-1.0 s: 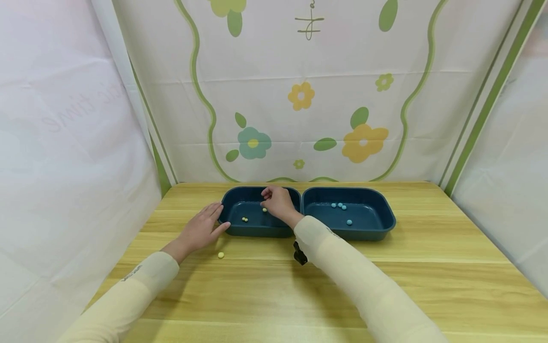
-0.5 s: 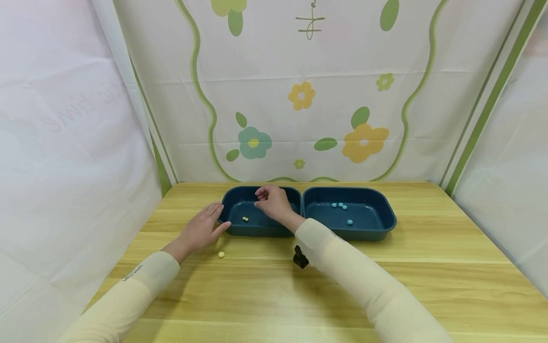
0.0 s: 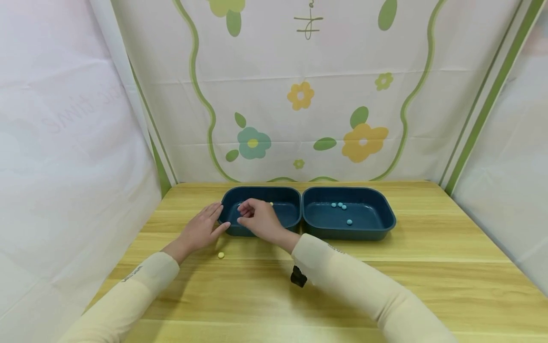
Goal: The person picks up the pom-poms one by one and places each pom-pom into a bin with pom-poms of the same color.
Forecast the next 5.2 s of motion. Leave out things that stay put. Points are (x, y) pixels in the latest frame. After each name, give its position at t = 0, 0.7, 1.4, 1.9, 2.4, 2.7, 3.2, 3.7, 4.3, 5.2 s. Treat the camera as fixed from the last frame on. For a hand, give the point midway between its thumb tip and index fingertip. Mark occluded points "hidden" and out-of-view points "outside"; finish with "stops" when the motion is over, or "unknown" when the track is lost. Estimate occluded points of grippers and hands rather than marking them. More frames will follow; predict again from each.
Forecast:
small yellow pom-pom: (221, 255) (221, 255) (219, 255) hidden hidden hidden (223, 249) (236, 223) (260, 200) (263, 203)
right hand: (236, 218) (223, 253) (219, 253) (215, 255) (215, 258) (216, 258) (219, 252) (230, 225) (256, 201) (260, 204)

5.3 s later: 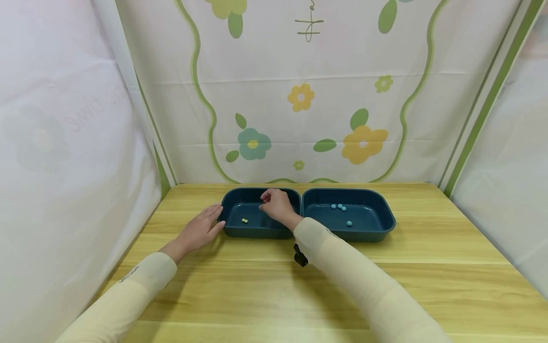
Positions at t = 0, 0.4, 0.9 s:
small yellow pom-pom: (263, 208) (264, 225) (264, 225)

